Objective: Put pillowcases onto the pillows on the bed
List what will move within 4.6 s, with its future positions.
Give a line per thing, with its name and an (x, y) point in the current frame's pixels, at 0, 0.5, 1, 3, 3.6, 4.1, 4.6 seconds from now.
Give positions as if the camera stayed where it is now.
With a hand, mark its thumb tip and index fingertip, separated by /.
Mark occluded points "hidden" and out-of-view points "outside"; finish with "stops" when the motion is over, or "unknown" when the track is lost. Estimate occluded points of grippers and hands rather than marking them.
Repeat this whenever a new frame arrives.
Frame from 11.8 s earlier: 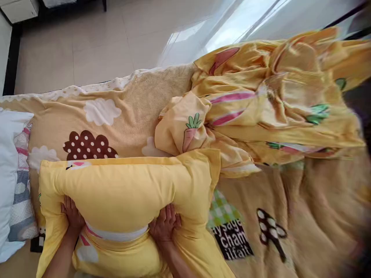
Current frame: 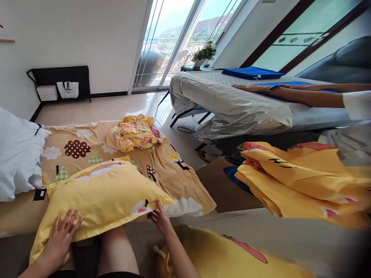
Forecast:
pillow in yellow pillowcase: (100, 199) (98, 202) (97, 210) (100, 212) (97, 216) (97, 218) (102, 202)
left hand: (65, 249)/(81, 219) (44, 219)/(48, 222) (103, 187)/(105, 192) (133, 177)/(135, 177) (137, 186)/(142, 184) (132, 181)/(133, 188) (120, 187)/(120, 185)
right hand: (156, 196)/(154, 204) (151, 216)/(153, 224) (149, 228)/(147, 235) (139, 171)/(136, 169) (138, 172)/(137, 172) (133, 174)/(136, 179) (134, 166)/(137, 165)

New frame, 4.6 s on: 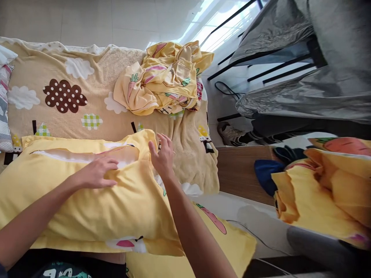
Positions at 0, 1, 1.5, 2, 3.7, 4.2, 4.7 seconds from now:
pillow in yellow pillowcase: (87, 195) (77, 187) (72, 146) (80, 151) (84, 144) (86, 145) (82, 140)
left hand: (118, 182)/(119, 174) (50, 164)/(36, 167) (99, 190)/(96, 192) (127, 184)/(134, 186) (131, 180)/(136, 178) (132, 178)/(137, 175) unknown
right hand: (148, 142)/(152, 138) (123, 171)/(129, 184) (103, 192)/(111, 197) (138, 199)/(134, 202) (143, 186)/(144, 194) (141, 190)/(140, 197) (139, 157)/(135, 158)

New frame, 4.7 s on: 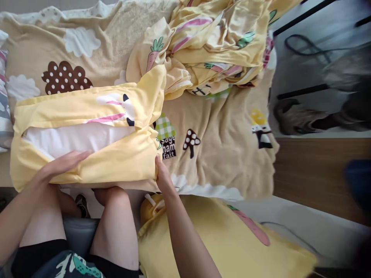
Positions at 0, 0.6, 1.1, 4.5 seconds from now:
pillow in yellow pillowcase: (87, 135) (98, 148) (96, 147) (100, 142)
right hand: (155, 155)/(149, 153) (166, 177)/(169, 184) (154, 140)/(158, 125) (165, 163)/(165, 162)

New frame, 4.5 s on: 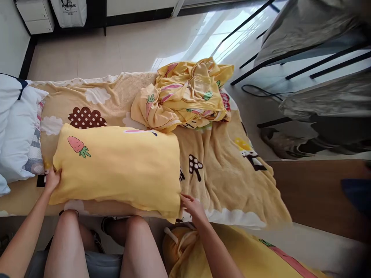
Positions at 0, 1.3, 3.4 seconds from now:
left hand: (59, 167)/(56, 163) (95, 139)/(94, 131) (49, 183)/(50, 182)
right hand: (179, 189)/(179, 189) (157, 142)/(161, 139) (180, 194)/(182, 194)

